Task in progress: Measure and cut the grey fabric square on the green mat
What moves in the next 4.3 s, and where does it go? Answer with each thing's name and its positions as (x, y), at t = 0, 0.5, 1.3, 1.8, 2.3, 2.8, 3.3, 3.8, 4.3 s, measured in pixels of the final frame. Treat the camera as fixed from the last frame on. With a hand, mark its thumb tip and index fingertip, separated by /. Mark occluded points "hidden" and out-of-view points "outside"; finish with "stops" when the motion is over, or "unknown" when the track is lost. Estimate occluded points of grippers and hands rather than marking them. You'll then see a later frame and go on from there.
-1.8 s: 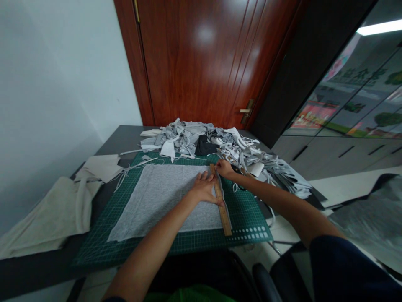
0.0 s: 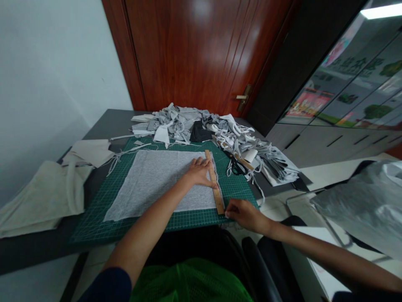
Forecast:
wooden ruler: (214, 181) (214, 181) (214, 181) (212, 180) (225, 176) (222, 177) (193, 172) (158, 187) (150, 190)
left hand: (215, 188)/(213, 161) (217, 190)/(213, 162) (218, 190)/(211, 164) (218, 187)/(212, 164) (219, 188)/(215, 162) (226, 170)/(212, 156) (194, 157)/(193, 160) (162, 180)/(160, 167) (169, 193)/(170, 185)
right hand: (227, 213)/(228, 215) (233, 205)/(230, 208) (215, 219)/(214, 210) (217, 216)/(216, 212) (242, 197)/(244, 204) (243, 201)/(243, 205) (197, 214)/(198, 202) (191, 217)/(193, 207) (190, 217)/(193, 208)

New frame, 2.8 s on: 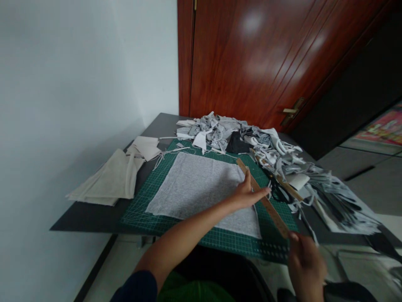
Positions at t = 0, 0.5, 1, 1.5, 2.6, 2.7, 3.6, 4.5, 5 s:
wooden ruler: (263, 197) (229, 182) (193, 189) (186, 190) (182, 189) (182, 188) (180, 186) stops
left hand: (272, 191)/(252, 170) (236, 167)/(233, 170) (199, 184)/(199, 170) (204, 198)/(205, 191) (213, 197)/(192, 184) (213, 198)/(192, 183) (211, 202)/(189, 182) (212, 200)/(187, 183) (210, 197)/(184, 183)
right hand: (293, 237)/(288, 240) (232, 232)/(233, 218) (224, 233)/(225, 221) (224, 233)/(225, 222) (225, 236)/(228, 223) (225, 237)/(228, 223) (229, 240)/(227, 228) stops

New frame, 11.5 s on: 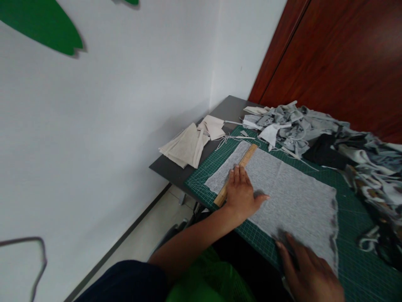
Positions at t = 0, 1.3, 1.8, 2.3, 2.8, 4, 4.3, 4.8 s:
left hand: (266, 193)/(245, 170) (266, 193)/(246, 170) (268, 197)/(244, 167) (271, 199)/(244, 169) (270, 196)/(244, 170) stops
right hand: (282, 253)/(284, 237) (279, 250)/(279, 236) (283, 239)/(285, 226) (219, 291)/(216, 258) (245, 283)/(231, 251) (246, 145)/(248, 139) (245, 148)/(245, 142) (245, 150)/(244, 144)

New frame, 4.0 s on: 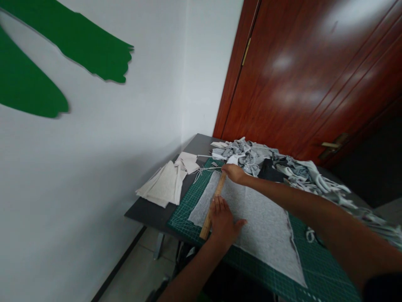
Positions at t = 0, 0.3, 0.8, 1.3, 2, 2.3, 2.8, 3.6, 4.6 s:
left hand: (246, 218)/(223, 199) (245, 218)/(223, 199) (246, 219)/(223, 200) (248, 220)/(223, 200) (247, 221)/(223, 199) (247, 220)/(223, 199) (246, 220)/(222, 199) (246, 220)/(225, 205) (241, 219)/(234, 208)
right hand: (220, 175)/(220, 170) (220, 178)/(219, 173) (220, 180)/(218, 174) (220, 183)/(217, 178) (219, 189)/(217, 185) (220, 186)/(218, 187) (219, 190)/(217, 185) (213, 203)/(215, 207) unknown

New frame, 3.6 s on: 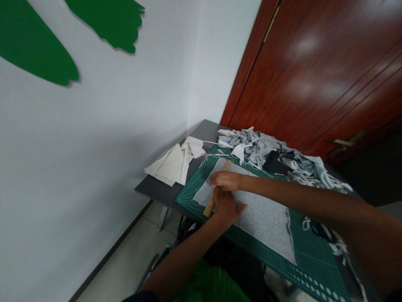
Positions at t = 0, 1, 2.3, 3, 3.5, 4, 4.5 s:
left hand: (245, 204)/(227, 189) (241, 203)/(235, 193) (240, 200)/(232, 183) (246, 203)/(225, 183) stops

